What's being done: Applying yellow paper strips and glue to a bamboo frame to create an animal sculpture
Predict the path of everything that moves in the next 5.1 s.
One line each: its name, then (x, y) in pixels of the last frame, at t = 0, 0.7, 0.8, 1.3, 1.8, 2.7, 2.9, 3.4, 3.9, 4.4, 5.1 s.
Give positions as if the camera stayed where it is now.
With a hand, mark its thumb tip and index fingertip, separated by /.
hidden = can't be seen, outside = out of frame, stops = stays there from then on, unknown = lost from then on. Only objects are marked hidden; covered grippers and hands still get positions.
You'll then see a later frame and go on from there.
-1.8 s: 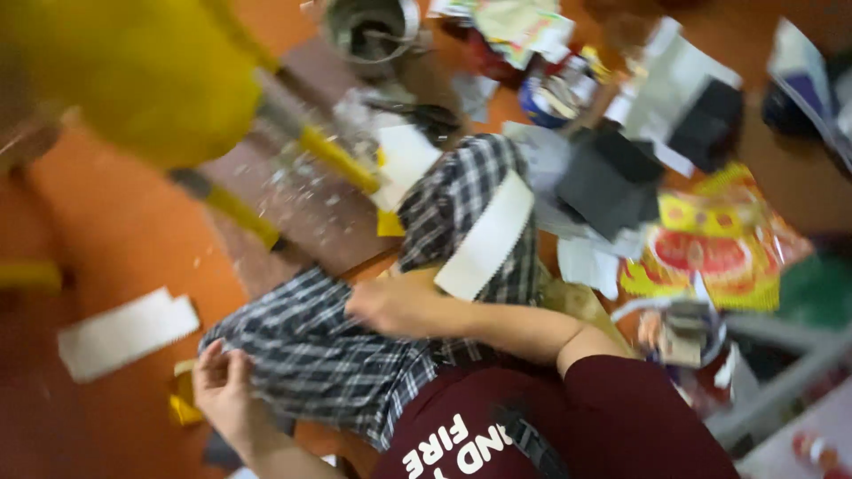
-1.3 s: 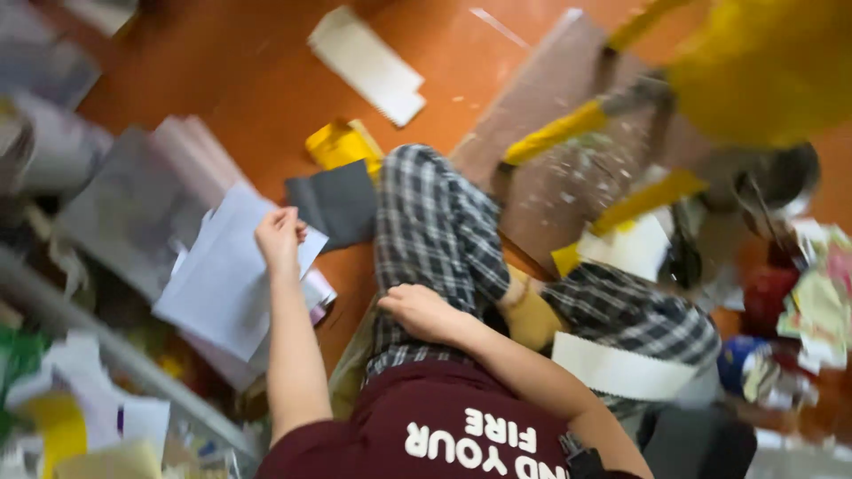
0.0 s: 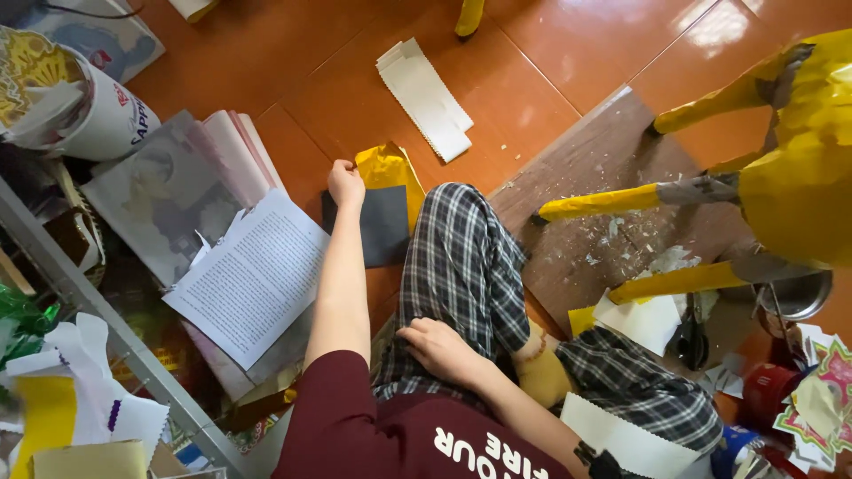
gold foil sheet: (387, 173) (385, 165) (376, 158) (437, 155) (551, 275) (648, 309) (706, 333) (811, 309) (799, 318) (743, 309) (689, 343)
yellow animal sculpture with woven bamboo head: (801, 180) (801, 180) (801, 180) (801, 180) (801, 180) (801, 180) (801, 180) (801, 180) (801, 180) outside outside
left hand: (355, 169)/(352, 165) (358, 160)/(355, 155) (352, 155)/(348, 150) (405, 150)/(408, 144) (510, 250)/(539, 212) (655, 263)/(692, 254) (734, 284)/(843, 261) outside outside outside (794, 270)/outside
right hand: (409, 349)/(401, 334) (409, 345)/(399, 331) (408, 344)/(399, 331) (470, 294)/(465, 277) (598, 261)/(589, 261) (820, 321)/(827, 317) outside outside outside outside outside

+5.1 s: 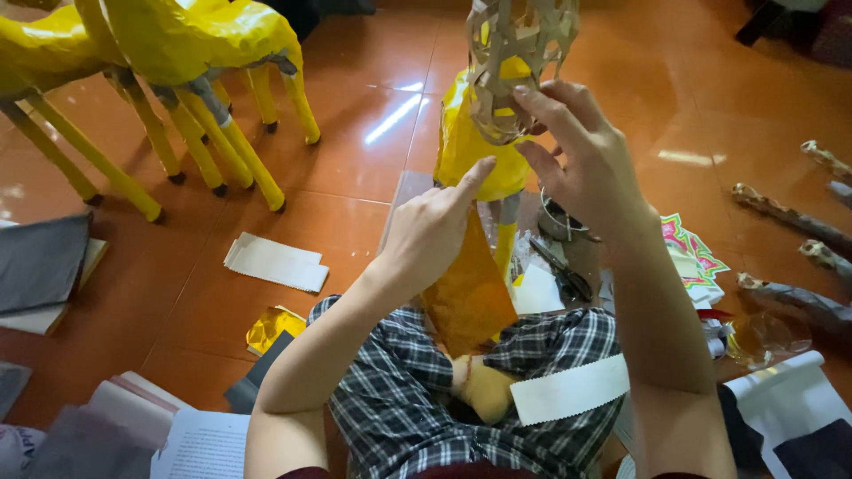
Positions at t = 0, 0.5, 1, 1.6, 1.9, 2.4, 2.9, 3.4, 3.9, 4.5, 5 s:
gold foil sheet: (466, 286) (451, 260) (456, 262) (459, 251) (458, 246) (460, 255) (442, 284) (480, 249) (517, 168) (499, 153) (501, 138)
yellow animal sculpture with woven bamboo head: (486, 133) (485, 135) (489, 132) (508, 119) (508, 122) (505, 123) (484, 120) stops
left hand: (461, 210)/(484, 157) (462, 183)/(491, 132) (459, 184)/(495, 129) (465, 166)/(497, 114) (474, 173)/(500, 116) (471, 174)/(504, 117) (431, 238)/(440, 214) (426, 201)/(438, 185) (399, 132)/(407, 123) (434, 87)/(441, 89) (433, 77)/(447, 67)
right hand: (522, 149)/(519, 97) (515, 139)/(522, 90) (515, 131)/(520, 88) (501, 141)/(527, 65) (504, 143)/(525, 70) (505, 148)/(533, 76) (791, 64)/(788, 26) (560, 262)/(555, 239) (652, 141)/(646, 137) (594, 120)/(600, 115) (577, 112)/(586, 99)

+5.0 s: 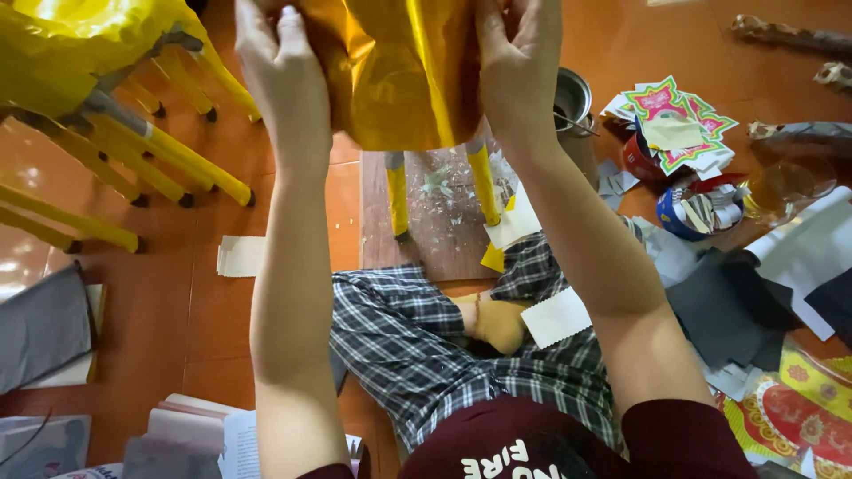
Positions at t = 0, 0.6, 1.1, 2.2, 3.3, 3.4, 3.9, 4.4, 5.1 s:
gold foil sheet: (402, 69) (392, 65) (388, 66) (381, 51) (266, 26) (270, 28) (285, 37) (273, 46) (346, 209)
yellow animal sculpture with woven bamboo head: (433, 87) (433, 87) (420, 102) (393, 71) (295, 10) (297, 3) (309, 9) (303, 24) (330, 135)
left hand: (290, 18)/outside (361, 15)/(372, 3) (354, 12)/outside outside/(393, 3) outside outside outside (165, 0)/outside (272, 230)/(287, 184)
right hand: (483, 5)/outside (427, 3)/outside outside (428, 4)/outside (303, 80)/outside (298, 66)/outside (328, 64)/outside (301, 56)/outside (394, 254)/(439, 196)

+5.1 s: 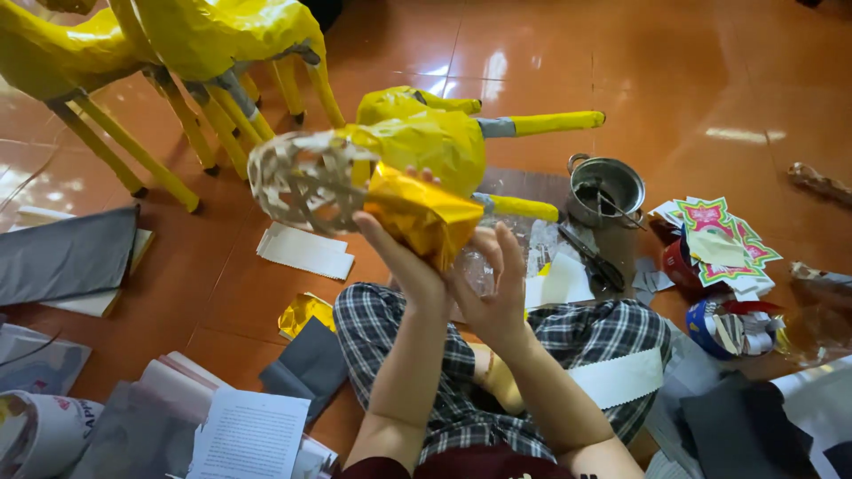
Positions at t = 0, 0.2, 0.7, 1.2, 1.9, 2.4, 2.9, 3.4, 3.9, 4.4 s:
gold foil sheet: (421, 213) (416, 238) (431, 267) (422, 271) (419, 260) (410, 249) (404, 249) (396, 246) (385, 242) (381, 247)
yellow animal sculpture with woven bamboo head: (426, 149) (426, 163) (421, 176) (417, 186) (414, 182) (407, 177) (402, 181) stops
left hand: (358, 210)/(373, 180) (357, 231)/(375, 195) (368, 276)/(393, 229) (360, 286)/(397, 234) (360, 277)/(393, 230) (354, 265)/(384, 222) (353, 276)/(389, 231) (334, 260)/(379, 216) (317, 257)/(346, 215) (318, 258)/(353, 220)
right hand: (447, 266)/(506, 224) (446, 293)/(502, 243) (455, 312)/(499, 252) (444, 339)/(431, 323) (429, 279)/(429, 268) (416, 261)/(434, 259) (420, 330)/(413, 321) (432, 303)/(415, 302) (405, 266)/(409, 258) (384, 250)/(400, 229)

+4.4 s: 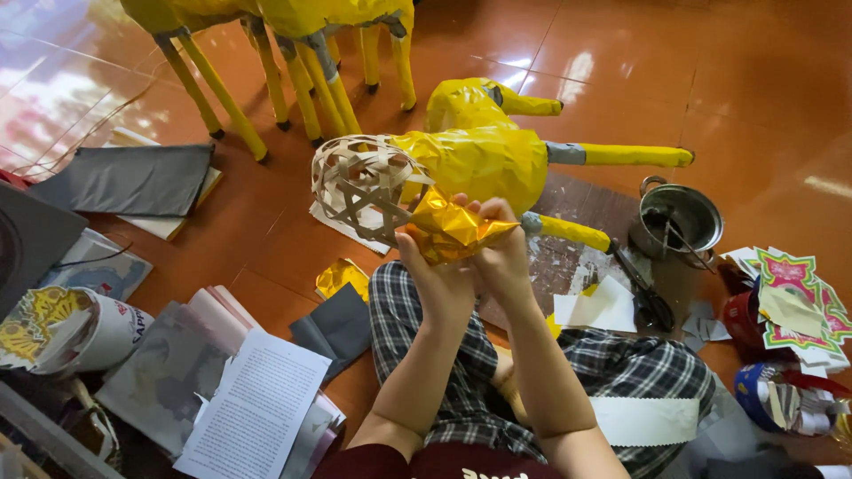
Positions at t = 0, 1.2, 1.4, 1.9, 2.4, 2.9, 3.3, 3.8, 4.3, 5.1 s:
left hand: (391, 226)/(426, 197) (386, 234)/(421, 204) (391, 231)/(431, 201) (394, 227)/(437, 202) (397, 228)/(438, 200) (413, 235)/(439, 199) (412, 236)/(447, 200) (417, 241)/(454, 209) (394, 233)/(433, 201) (397, 226)/(425, 206)
right hand: (452, 232)/(472, 216) (465, 241)/(483, 224) (466, 238)/(480, 228) (466, 239)/(488, 229) (473, 242)/(481, 245) (484, 249)/(480, 239) (472, 253)/(478, 242) (475, 226)/(467, 184) (472, 238)/(469, 178) (470, 232)/(466, 178)

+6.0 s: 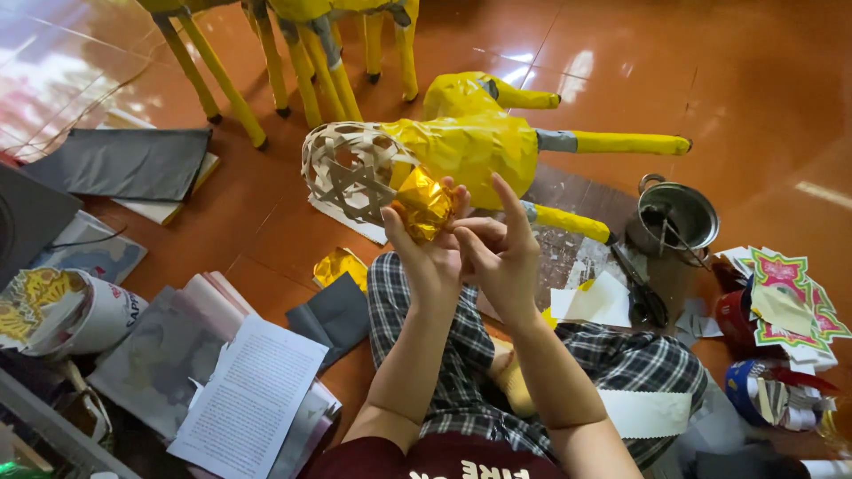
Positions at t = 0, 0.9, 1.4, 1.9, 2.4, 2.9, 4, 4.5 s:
gold foil sheet: (423, 204) (431, 208) (422, 203) (426, 206) (424, 207) (418, 200) (416, 204) (420, 60)
yellow animal sculpture with woven bamboo head: (474, 150) (480, 147) (468, 145) (474, 154) (477, 156) (467, 150) (465, 150) (493, 89)
left hand: (378, 208)/(415, 183) (394, 211)/(427, 185) (373, 211)/(418, 180) (380, 219)/(421, 181) (376, 211)/(432, 182) (376, 216)/(403, 183) (380, 214)/(404, 188) (384, 42)/(415, 37)
right hand: (463, 231)/(503, 174) (456, 222)/(507, 158) (448, 227)/(478, 199) (424, 244)/(432, 244) (427, 243)/(438, 242) (483, 211)/(476, 189) (467, 212)/(466, 189) (556, 231)/(583, 193)

